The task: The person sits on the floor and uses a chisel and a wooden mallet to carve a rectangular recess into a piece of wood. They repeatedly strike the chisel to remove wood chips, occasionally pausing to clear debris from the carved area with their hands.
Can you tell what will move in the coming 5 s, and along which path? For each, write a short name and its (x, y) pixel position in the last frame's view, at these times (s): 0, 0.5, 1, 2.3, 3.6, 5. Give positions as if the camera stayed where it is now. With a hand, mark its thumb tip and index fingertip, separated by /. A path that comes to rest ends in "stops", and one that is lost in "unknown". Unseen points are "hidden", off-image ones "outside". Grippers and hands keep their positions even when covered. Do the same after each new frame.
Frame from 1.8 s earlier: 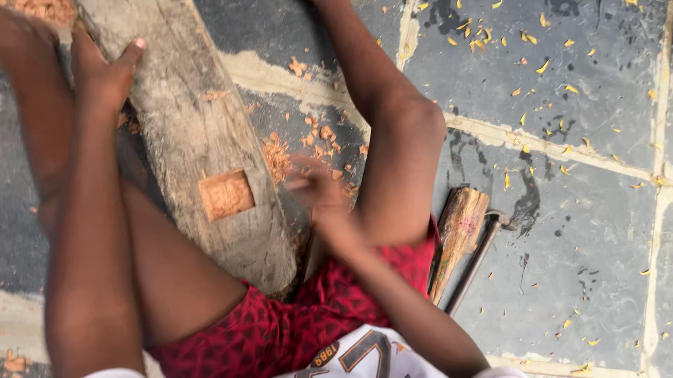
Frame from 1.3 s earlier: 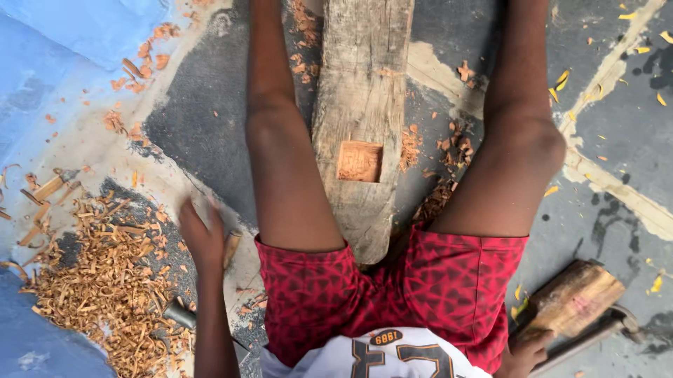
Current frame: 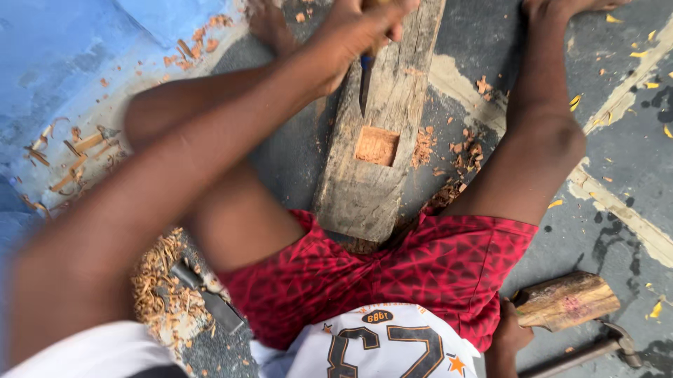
wood-handled chisel: (367, 61) (367, 103) (373, 103) (374, 100) (392, 101) (388, 102)
club-shaped wooden mallet: (536, 309) (547, 288) hidden hidden (483, 34) (492, 25)
left hand: (411, 12)/(396, 24) (368, 129)/(379, 120) (380, 113)/(394, 104) (392, 112)/(408, 104) (416, 107)/(411, 101) (405, 100)/(381, 110)
right hand: (511, 296)/(521, 293) outside outside (500, 90)/(519, 77) (489, 85)/(500, 50) (490, 71)/(507, 39)

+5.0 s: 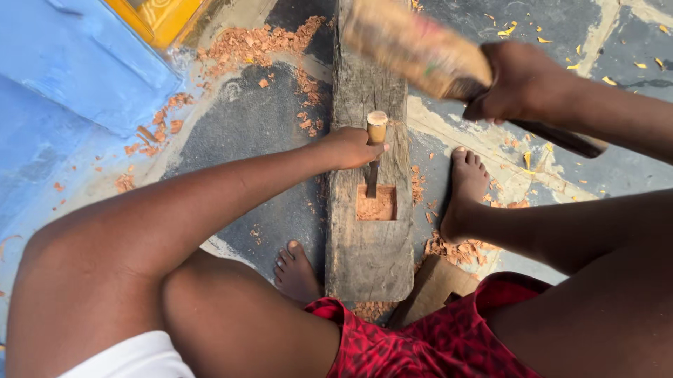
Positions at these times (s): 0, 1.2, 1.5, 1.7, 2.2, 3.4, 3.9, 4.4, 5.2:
wood-handled chisel: (374, 155) (374, 154) (374, 154) (374, 154) (374, 154) (314, 164) (321, 141) (349, 182) (368, 160)
club-shaped wooden mallet: (468, 82) (448, 98) (445, 64) (458, 98) (467, 100) (467, 146) (471, 148) (478, 149) (479, 149)
left hand: (388, 148)/(364, 160) (358, 146)/(348, 87) (359, 104)/(353, 40) (335, 92)/(318, 39) (269, 113)/(272, 67) (338, 156)/(326, 161) (330, 182)/(338, 172) (349, 181)/(363, 164) (382, 150)/(379, 144)
right hand: (470, 117)/(477, 85) (471, 128)/(455, 92) (473, 107)/(457, 74) (475, 128)/(466, 101) (474, 139)/(477, 113) (461, 171)/(470, 158) (470, 173)/(477, 163) (466, 176)/(482, 163) (472, 176)/(492, 157)

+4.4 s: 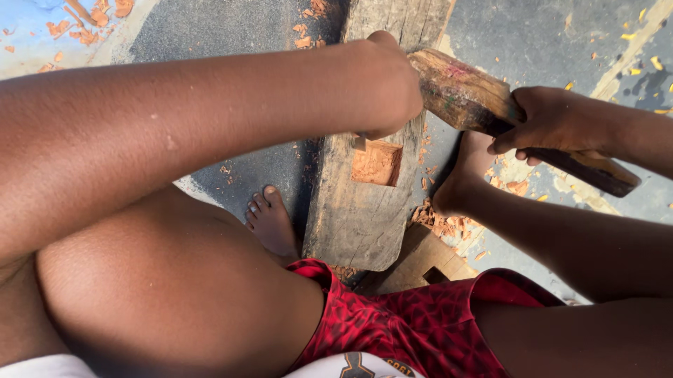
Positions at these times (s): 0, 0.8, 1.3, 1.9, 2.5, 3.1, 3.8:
wood-handled chisel: (360, 136) (381, 107) (377, 100) stops
club-shaped wooden mallet: (510, 118) (510, 118) (522, 93) (556, 53) (527, 65) (498, 85) outside
left hand: (356, 131)/(376, 112) (398, 96)/(395, 87) (396, 82)/(391, 71) (394, 83)/(401, 73) (400, 82)/(387, 62) (399, 81)/(387, 74) (397, 81)/(385, 76)
right hand: (486, 147)/(508, 136) (493, 149)/(521, 130) (508, 125)/(517, 112) (506, 91)/(512, 72) (511, 104)/(519, 75) (494, 123)/(511, 105) outside

